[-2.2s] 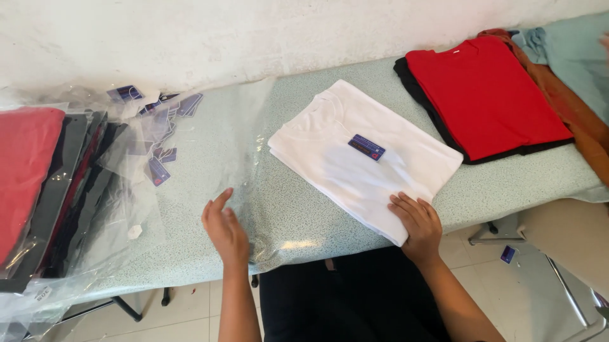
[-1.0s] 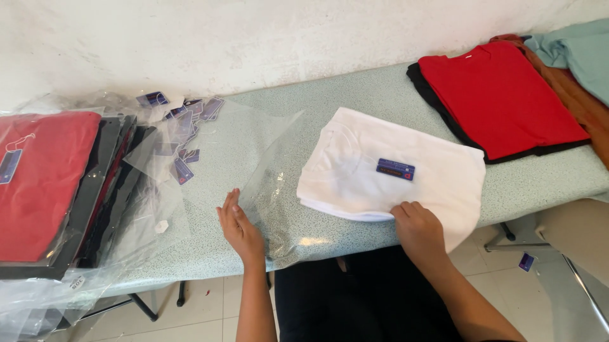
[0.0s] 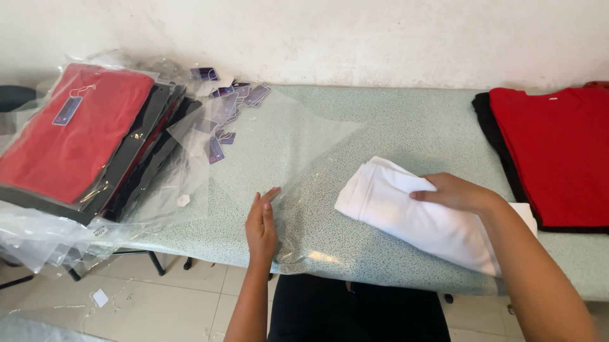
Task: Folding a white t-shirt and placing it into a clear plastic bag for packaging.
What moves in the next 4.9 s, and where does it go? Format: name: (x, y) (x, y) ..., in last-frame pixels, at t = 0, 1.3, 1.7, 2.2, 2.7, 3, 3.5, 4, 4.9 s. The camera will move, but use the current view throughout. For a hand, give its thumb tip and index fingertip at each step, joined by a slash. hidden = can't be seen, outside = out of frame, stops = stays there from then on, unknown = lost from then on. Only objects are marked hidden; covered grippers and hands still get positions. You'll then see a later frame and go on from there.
white t-shirt with blue tag: (433, 217) (357, 214) (379, 179) (376, 179) (375, 183) (379, 180) stops
clear plastic bag: (281, 166) (259, 176) (251, 171) (257, 166) (255, 170) (260, 165) (262, 166) (261, 162) (260, 160)
left hand: (264, 203)/(279, 191) (273, 224)/(283, 193) (301, 225)/(302, 199) (307, 225)/(303, 201) (306, 224)/(304, 204) (308, 224)/(305, 205) (306, 223)/(300, 204) (306, 223)/(304, 211) (305, 223)/(305, 211)
right hand: (403, 199)/(406, 189) (324, 191)/(327, 182) (351, 155)/(366, 155) (358, 156)/(371, 164) (360, 155)/(372, 162) (366, 150)/(378, 161) (369, 150)/(376, 153) stops

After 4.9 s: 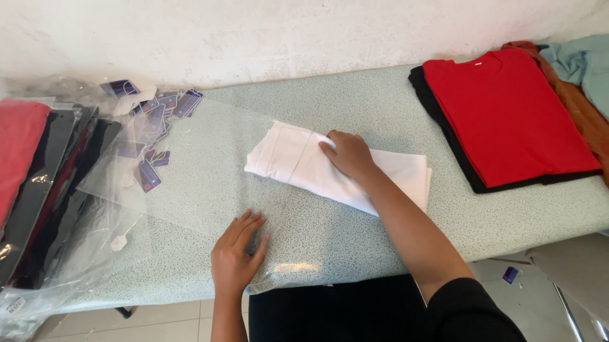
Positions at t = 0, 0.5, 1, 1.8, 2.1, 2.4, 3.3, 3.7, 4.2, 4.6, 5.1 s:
white t-shirt with blue tag: (337, 169) (338, 169) (337, 169) (343, 171) (343, 172) (338, 205) (338, 210) (343, 210) (351, 206) (343, 208) (342, 208)
clear plastic bag: (203, 177) (202, 175) (198, 177) (206, 184) (203, 190) (204, 189) (205, 185) (204, 184) (203, 190) (200, 193) (201, 185)
left hand: (268, 234)/(265, 221) (268, 232)/(261, 215) (269, 239)/(254, 229) (268, 233)/(259, 229) (259, 233)/(254, 233) (257, 235)/(252, 238) (259, 243)/(252, 238) (260, 242)/(255, 241) (247, 269)/(234, 237) (242, 268)/(233, 239) (272, 261)/(261, 238)
right hand: (320, 143)/(328, 146) (321, 142)/(328, 135) (343, 134)/(349, 122) (392, 160)/(397, 150) (366, 196)/(360, 182) (345, 296)/(335, 287) (342, 309)/(333, 266) (279, 252)/(274, 236) (277, 214)/(283, 220) (255, 252)/(247, 234) (268, 267)/(256, 242)

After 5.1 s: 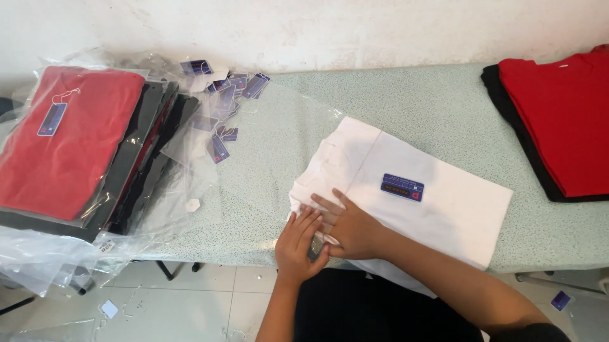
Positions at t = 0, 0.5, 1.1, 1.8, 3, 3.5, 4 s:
white t-shirt with blue tag: (400, 202) (398, 203) (382, 198) (380, 196) (373, 197) (366, 193) (347, 181)
clear plastic bag: (272, 161) (274, 159) (265, 159) (262, 157) (261, 155) (257, 160) (246, 159)
left hand: (332, 242)/(323, 219) (338, 249)/(327, 220) (333, 233)/(324, 212) (319, 223)/(314, 221) (310, 231)/(306, 228) (315, 223)/(310, 198) (300, 215)/(302, 196)
right hand: (322, 249)/(312, 224) (351, 254)/(336, 222) (371, 216)/(362, 188) (348, 216)/(342, 208) (342, 196)/(335, 164) (345, 216)/(332, 182) (320, 200)/(313, 170)

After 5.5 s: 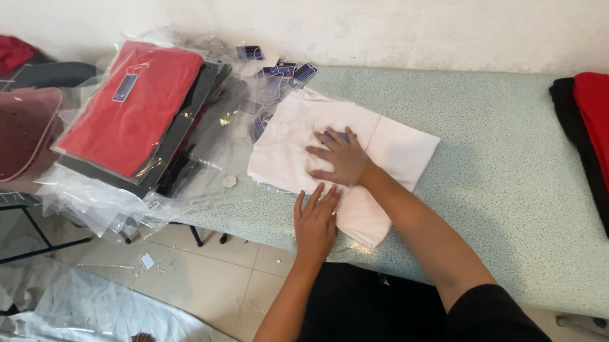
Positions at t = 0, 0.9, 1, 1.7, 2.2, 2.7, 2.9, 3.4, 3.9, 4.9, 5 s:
white t-shirt with blue tag: (343, 161) (453, 219) (444, 217) (387, 193) (397, 200) (440, 221) (415, 209) (362, 189) (349, 187) (356, 199) (355, 200)
clear plastic bag: (285, 147) (370, 191) (364, 188) (328, 175) (343, 181) (376, 199) (372, 198) (357, 189) (352, 189) (360, 201) (359, 203)
left hand: (337, 208)/(341, 191) (474, 302)/(466, 251) (470, 296)/(461, 243) (442, 240)/(426, 193) (441, 229)/(444, 200) (498, 265)/(503, 236) (500, 264)/(511, 233) (494, 276)/(485, 223) (435, 292)/(436, 257) (311, 220)/(297, 193) (312, 220)/(298, 194)
right hand: (310, 175)/(306, 149) (434, 245)/(417, 205) (423, 236)/(407, 198) (365, 217)/(351, 175) (380, 217)/(365, 186) (413, 252)/(402, 209) (388, 238)/(373, 198) (335, 216)/(323, 180) (323, 219)/(310, 181) (401, 306)/(405, 280) (396, 311)/(405, 285)

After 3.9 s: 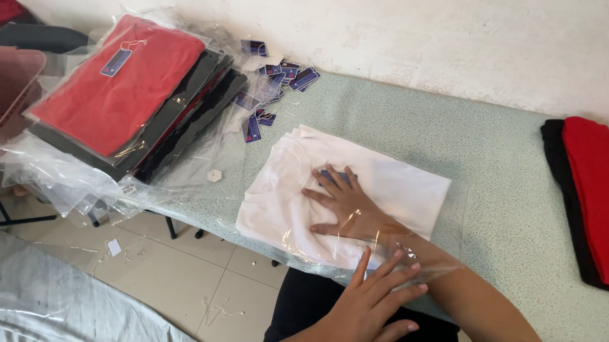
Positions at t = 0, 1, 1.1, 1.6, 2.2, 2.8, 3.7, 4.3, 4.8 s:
white t-shirt with blue tag: (341, 201) (344, 214) (343, 216) (347, 216) (343, 216) (345, 222) (347, 226) (348, 236) (357, 266)
clear plastic bag: (346, 205) (348, 218) (347, 219) (348, 221) (347, 221) (351, 228) (353, 230) (355, 242) (360, 271)
left hand: (418, 323)/(423, 287) (299, 230)/(288, 201) (299, 230)/(288, 201) (299, 231)/(287, 203) (301, 232)/(289, 204) (299, 242)/(291, 212) (289, 246)/(286, 221) (288, 243)/(288, 223) (260, 257)/(260, 232)
right hand: (310, 230)/(302, 190) (378, 330)/(386, 304) (372, 335)/(385, 309) (389, 332)/(384, 328) (382, 327)/(376, 318) outside outside/(402, 329) outside/(415, 335) outside/(426, 338)

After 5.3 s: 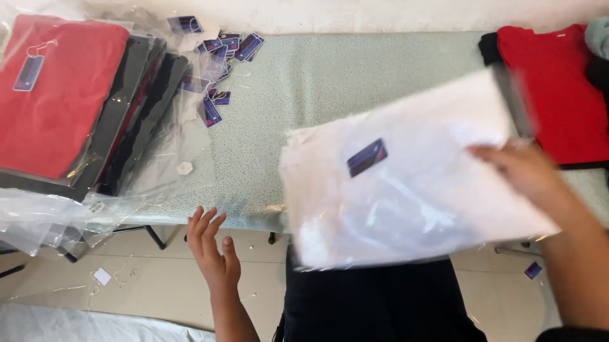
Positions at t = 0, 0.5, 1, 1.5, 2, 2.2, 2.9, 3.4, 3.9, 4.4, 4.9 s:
white t-shirt with blue tag: (409, 176) (410, 162) (411, 147) (412, 130) (408, 136) (412, 143) (411, 141) (410, 143) (409, 144) (407, 138) (404, 138)
clear plastic bag: (414, 176) (413, 164) (412, 150) (410, 135) (409, 143) (410, 150) (410, 143) (409, 143) (410, 144) (407, 138) (404, 138)
left hand: (224, 238)/(224, 216) (208, 237)/(203, 217) (230, 234)/(226, 214) (325, 234)/(308, 200) (347, 231)/(344, 203) (350, 236)/(355, 224) (344, 225)/(340, 227) (348, 211)/(338, 224) (346, 209)/(335, 221) stops

